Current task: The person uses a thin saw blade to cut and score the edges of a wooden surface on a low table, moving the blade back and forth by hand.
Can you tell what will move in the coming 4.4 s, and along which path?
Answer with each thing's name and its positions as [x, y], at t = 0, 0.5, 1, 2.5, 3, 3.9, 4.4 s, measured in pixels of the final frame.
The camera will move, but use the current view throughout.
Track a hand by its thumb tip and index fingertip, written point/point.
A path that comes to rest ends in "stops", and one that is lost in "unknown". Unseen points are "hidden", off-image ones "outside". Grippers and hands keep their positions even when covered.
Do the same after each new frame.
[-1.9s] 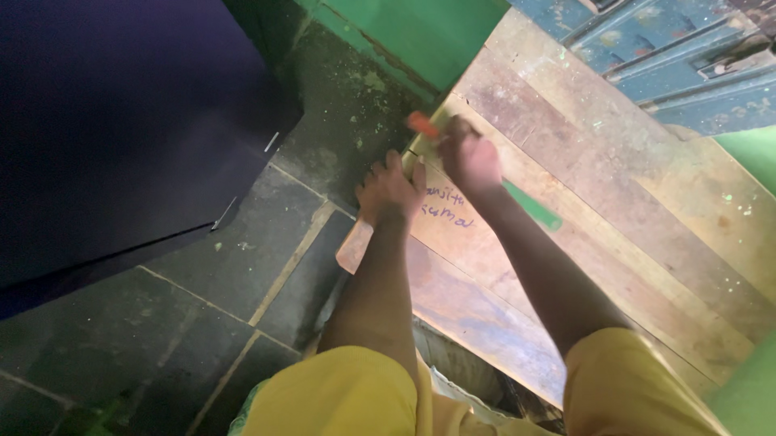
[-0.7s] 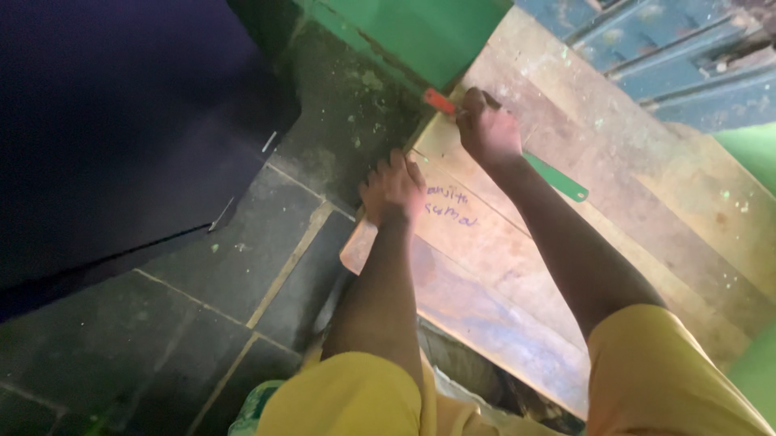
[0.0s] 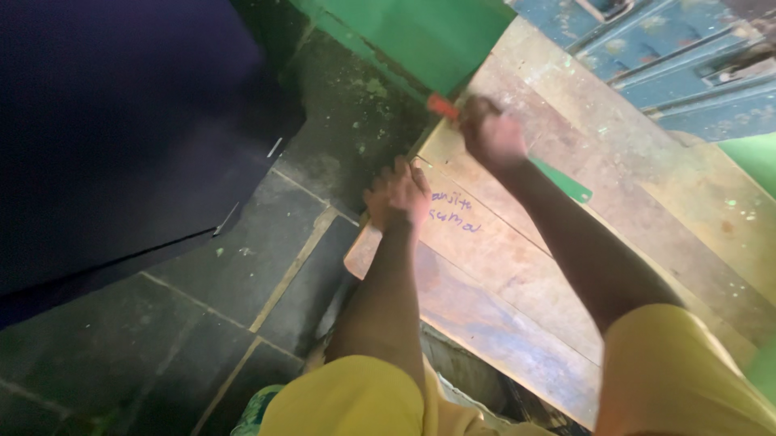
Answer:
orange and green hacksaw blade: [510, 149] [491, 174] [495, 167] [491, 171] [510, 154] [530, 109] [558, 97]
right hand: [465, 115]/[470, 111] [452, 137]/[453, 137] [447, 143]/[455, 132] [450, 136]/[455, 137] [465, 123]/[468, 115] [485, 84]/[488, 71] [497, 70]/[498, 60]

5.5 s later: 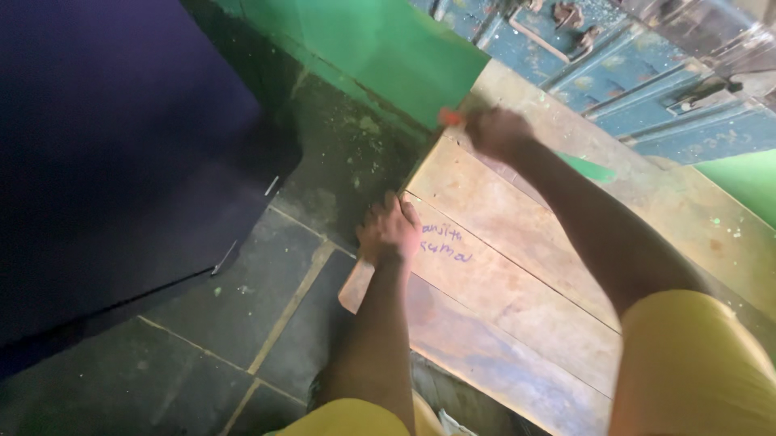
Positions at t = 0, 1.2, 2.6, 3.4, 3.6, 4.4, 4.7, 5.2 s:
orange and green hacksaw blade: [527, 145] [531, 144] [531, 135] [543, 149] [568, 131] [553, 116] [543, 126] [542, 129]
right hand: [476, 121]/[480, 120] [465, 124]/[479, 130] [462, 121]/[484, 124] [474, 114]/[496, 119] [507, 97]/[526, 97] [488, 82]/[509, 92] [494, 88]/[511, 83] [491, 100]/[507, 99]

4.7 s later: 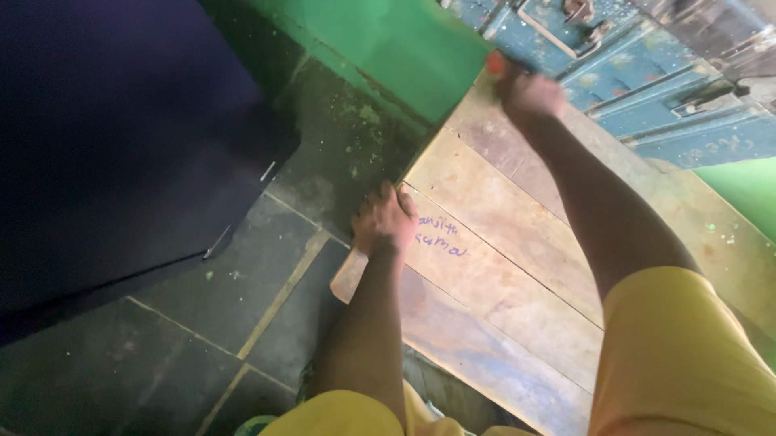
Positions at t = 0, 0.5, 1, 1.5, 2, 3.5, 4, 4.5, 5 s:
orange and green hacksaw blade: [548, 119] [547, 121] [525, 134] [544, 120] [548, 115] [548, 119] [563, 123] [564, 121] [507, 176]
right hand: [500, 77]/[517, 73] [496, 90]/[512, 90] [490, 91]/[504, 92] [496, 83]/[504, 83] [494, 72]/[501, 72] [503, 76]/[509, 78] [521, 92]/[518, 72] [519, 80]/[512, 63] [461, 144]/[465, 136]

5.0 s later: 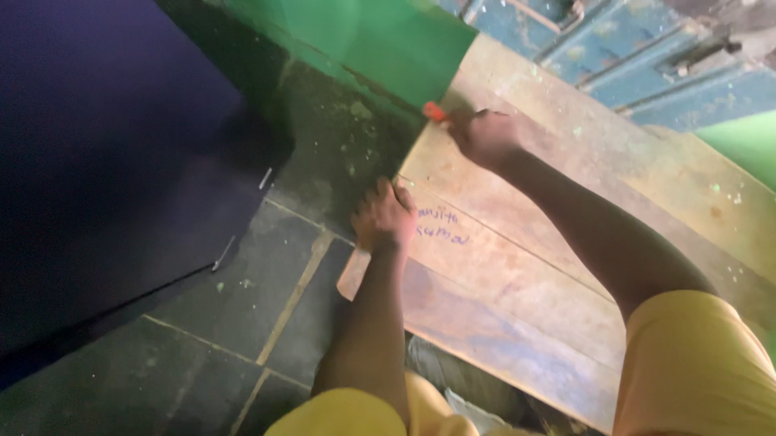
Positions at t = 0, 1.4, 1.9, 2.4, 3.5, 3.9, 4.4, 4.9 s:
orange and green hacksaw blade: [500, 155] [453, 232] [462, 219] [473, 208] [456, 236] [452, 255] [444, 263] [444, 258]
left hand: [400, 188]/[387, 192] [335, 240]/[351, 241] [337, 243]/[346, 246] [333, 245]/[339, 249] [330, 244]/[338, 250] [330, 227]/[351, 228] [330, 227]/[339, 220] [331, 226]/[334, 219]
right hand: [448, 130]/[452, 120] [406, 213]/[405, 202] [419, 193]/[415, 180] [423, 182]/[428, 175] [407, 204]/[413, 201] [397, 229]/[399, 215] [392, 237]/[395, 221] [388, 233]/[394, 220]

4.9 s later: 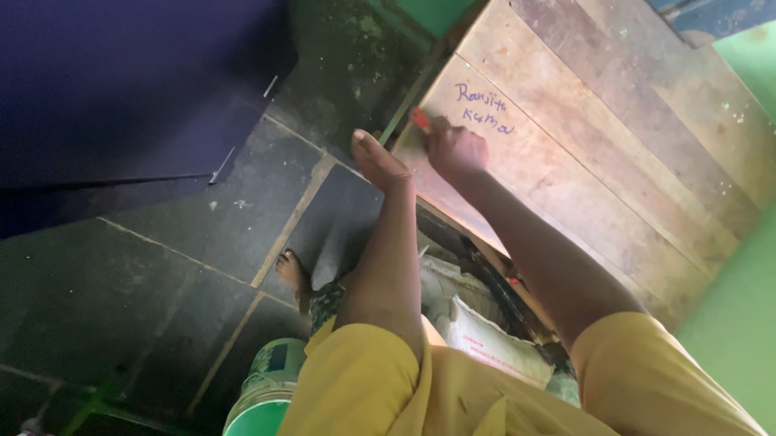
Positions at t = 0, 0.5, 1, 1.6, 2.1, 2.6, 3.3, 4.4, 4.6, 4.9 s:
orange and green hacksaw blade: [474, 172] [477, 184] [492, 272] [487, 279] [492, 274] [486, 277] [490, 271] [442, 188] [447, 172] [451, 163]
left hand: [359, 131]/[359, 131] [358, 136]/[362, 134] [386, 129]/[383, 140] [391, 159]/[395, 161] [387, 165]/[399, 161] [416, 111]/[411, 125] [404, 123]/[404, 142] [386, 143]/[385, 141] [379, 127]/[377, 132] [384, 122]/[386, 117]
right hand: [417, 142]/[423, 131] [434, 143]/[441, 139] [481, 217]/[487, 220] [476, 219]/[491, 228] [478, 217]/[493, 228] [475, 220]/[489, 229] [474, 216]/[490, 226] [395, 164]/[404, 154] [422, 152]/[419, 149] [431, 154]/[421, 135]

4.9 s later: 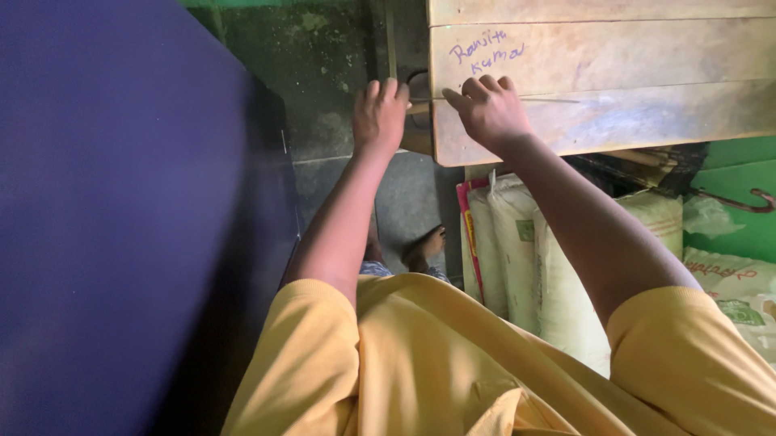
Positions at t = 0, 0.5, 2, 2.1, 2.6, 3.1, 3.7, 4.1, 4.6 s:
orange and green hacksaw blade: [487, 99] [483, 117] [480, 122] [479, 117] [483, 116] [475, 165] [472, 155] [486, 67] [482, 50]
left hand: [405, 102]/[403, 97] [409, 128]/[411, 121] [404, 133]/[404, 130] [406, 119]/[406, 117] [407, 126]/[409, 126] [402, 165]/[402, 161] [391, 161]/[397, 159] [396, 76]/[403, 75] [405, 72]/[406, 72]
right hand: [465, 104]/[446, 93] [463, 126]/[438, 109] [455, 132]/[436, 124] [460, 126]/[438, 112] [466, 124]/[440, 116] [454, 174]/[437, 159] [456, 161]/[445, 156] [465, 62]/[458, 64] [465, 66]/[457, 58]

